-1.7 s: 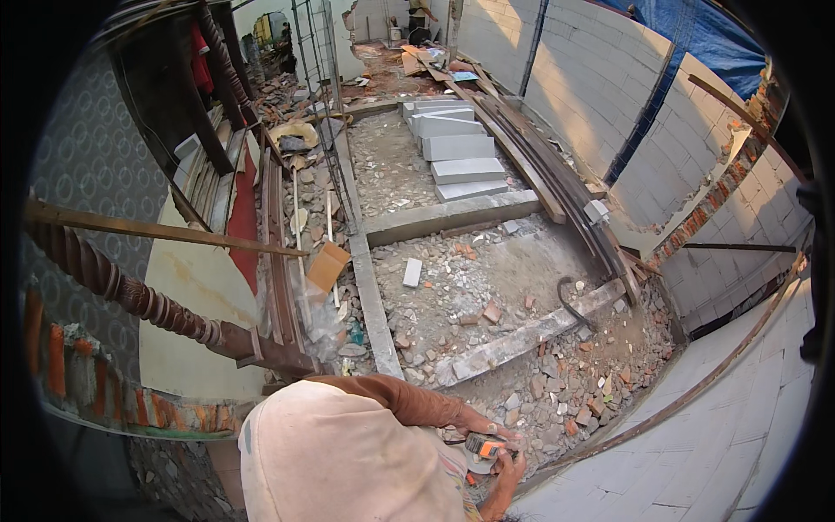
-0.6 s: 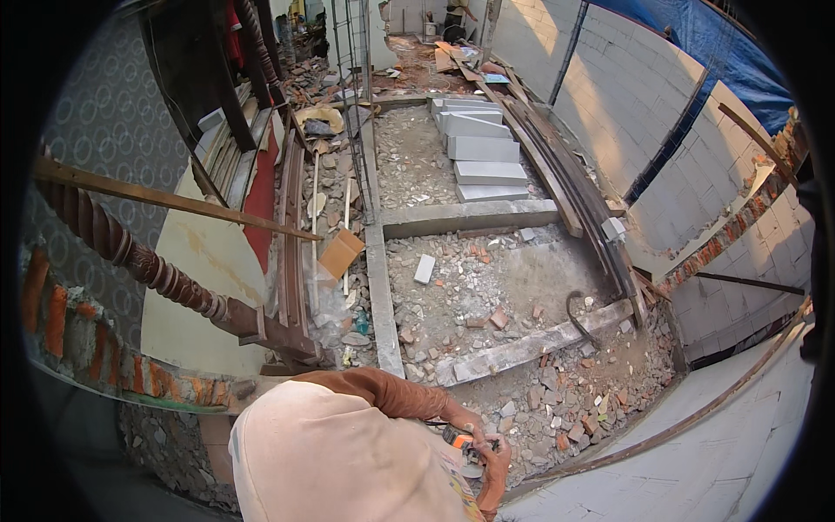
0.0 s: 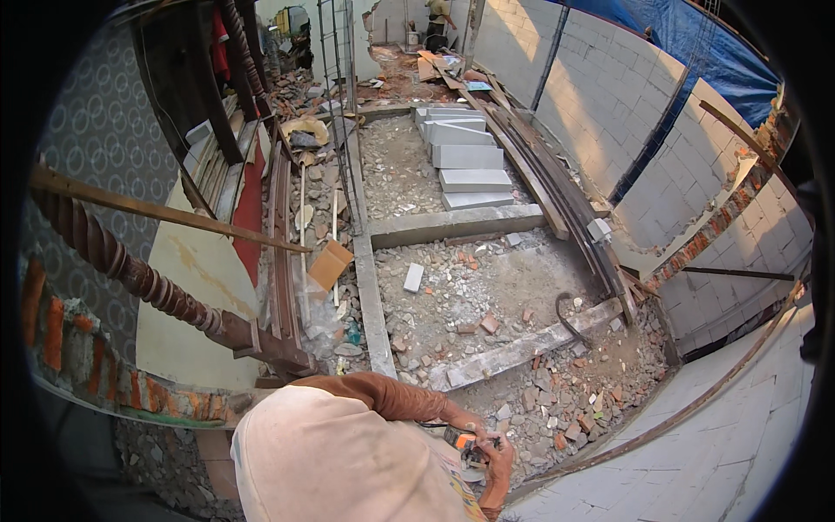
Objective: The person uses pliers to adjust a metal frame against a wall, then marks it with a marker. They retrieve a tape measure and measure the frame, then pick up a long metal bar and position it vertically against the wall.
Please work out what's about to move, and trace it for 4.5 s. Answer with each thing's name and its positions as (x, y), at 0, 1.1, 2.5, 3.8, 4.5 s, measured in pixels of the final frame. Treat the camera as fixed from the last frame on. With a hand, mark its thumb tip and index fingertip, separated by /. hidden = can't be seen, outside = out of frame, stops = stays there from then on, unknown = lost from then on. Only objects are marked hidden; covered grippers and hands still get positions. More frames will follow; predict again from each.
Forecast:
orange and black tape measure: (466, 445) (554, 500) hidden hidden outside
left hand: (480, 445)/(475, 448) (553, 509)/(549, 495) unknown
right hand: (482, 442)/(487, 438) outside unknown

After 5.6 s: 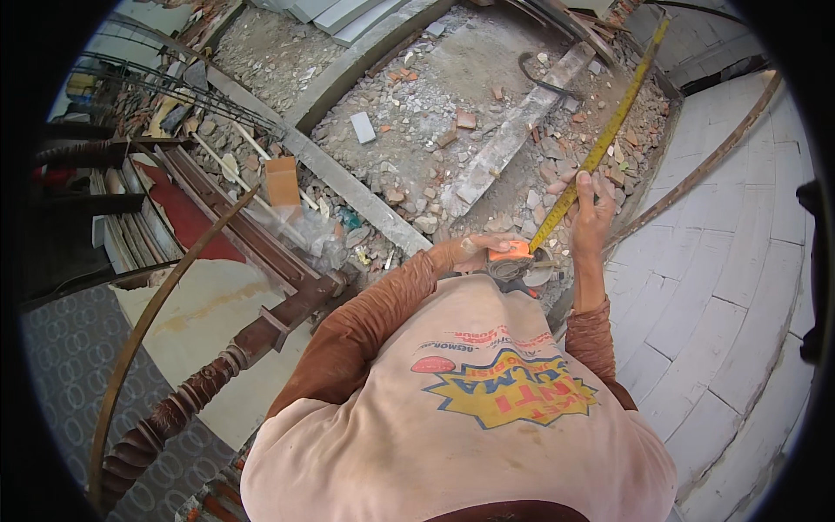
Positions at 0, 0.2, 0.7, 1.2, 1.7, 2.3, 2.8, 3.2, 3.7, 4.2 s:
orange and black tape measure: (510, 251) (472, 245) (447, 257) (455, 298) (464, 303) (473, 307) (481, 310) (469, 262) (362, 191) (298, 121)
white string wound on a wooden block: hidden hidden (528, 270) (528, 270) (528, 270) (531, 281) (534, 263) (488, 227) (356, 152) (295, 100)
black marker: hidden (527, 194) (511, 293) hidden hidden hidden hidden hidden hidden hidden
left hand: (509, 251)/(527, 250) (470, 244)/(487, 240) (456, 242)/(457, 253) (462, 284)/(461, 294) (469, 300)/(463, 303) (483, 307)/(479, 307) (492, 294)/(494, 301) (481, 233)/(482, 240) (367, 155)/(375, 168) (296, 99)/(302, 107)
right hand: (581, 176)/(564, 177) (511, 181)/(502, 188) (511, 280)/(500, 298) (504, 332)/(496, 339) (515, 283)/(518, 283) (532, 283)/(532, 288) (543, 271)/(539, 275) (500, 233)/(497, 239) (378, 165)/(377, 166) (451, 118)/(450, 135)

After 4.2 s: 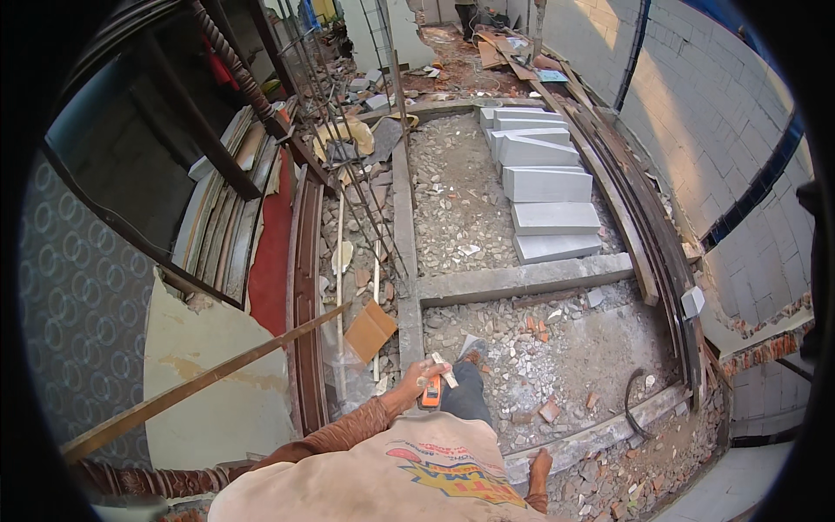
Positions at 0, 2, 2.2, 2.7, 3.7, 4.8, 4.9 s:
orange and black tape measure: (431, 390) (434, 118) (438, 108) (443, 74) (429, 59) (420, 37) (420, 36)
white string wound on a wooden block: (445, 369) (437, 111) (443, 99) (444, 69) (424, 55) (416, 35) (416, 33)
black marker: hidden (435, 74) (454, 93) (456, 70) hidden outside hidden
left hand: (447, 367)/(444, 376) (435, 111)/(438, 115) (439, 99)/(442, 104) (442, 67)/(444, 71) (424, 55)/(427, 59) (413, 34)/(415, 37) (413, 33)/(414, 36)
right hand: (541, 443)/(527, 454) (424, 74)/(424, 77) (446, 92)/(445, 96) (449, 67)/(450, 72) outside outside outside

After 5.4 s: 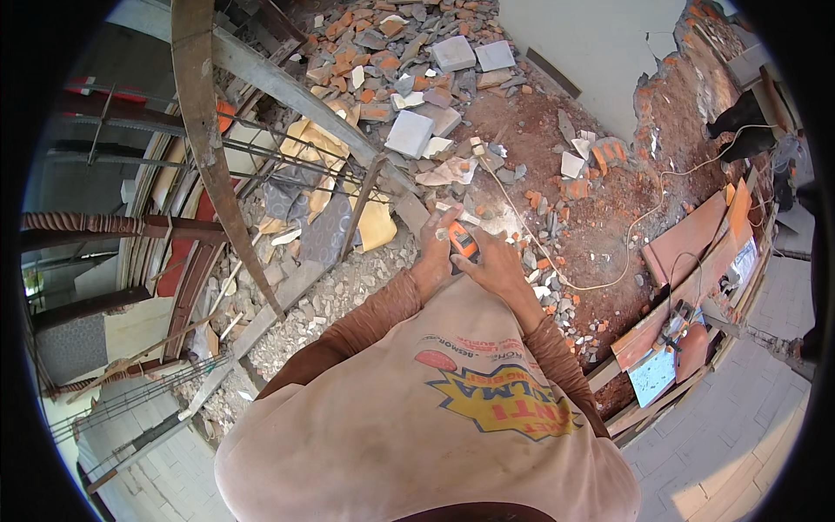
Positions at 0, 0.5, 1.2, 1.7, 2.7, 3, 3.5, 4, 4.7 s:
orange and black tape measure: (462, 240) (496, 261) (422, 240) (418, 224) hidden hidden hidden hidden hidden
white string wound on a wooden block: (459, 213) (423, 265) (368, 339) (380, 327) (429, 232) (452, 193) (401, 86) outside (332, 27)
left hand: (458, 208)/(458, 212) (425, 250)/(428, 249) (371, 332)/(372, 340) (381, 318)/(386, 329) (429, 233)/(424, 228) (442, 189)/(445, 183) (387, 83)/(385, 76) outside (323, 19)/(306, 27)
right hand: (460, 261)/(472, 229) (505, 261)/(502, 254) (421, 244)/(432, 237) (415, 229)/(418, 225) (451, 254)/(450, 254) (506, 244)/(505, 244) (522, 188)/(522, 192) (494, 88)/(484, 78) (389, 40)/(395, 48)

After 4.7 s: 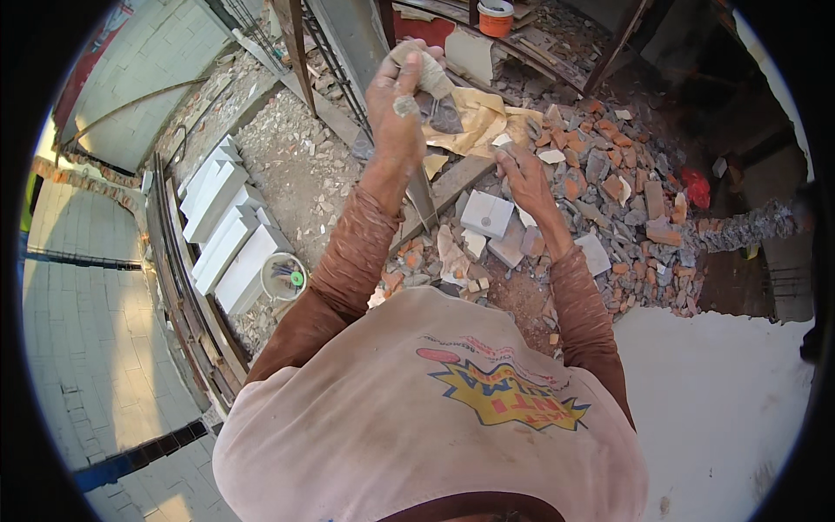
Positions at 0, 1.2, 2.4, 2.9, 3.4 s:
white string wound on a wooden block: (424, 72) (479, 64) (585, 90) (628, 22) outside
left hand: (416, 56)/(425, 47) (478, 78)/(436, 43) (455, 87)/(460, 95) (456, 87)/(457, 98) (420, 82)/(425, 91)
right hand: (503, 154)/(502, 165) (494, 99)/(484, 71) (576, 103)/(565, 88) (627, 40)/(617, 33) outside

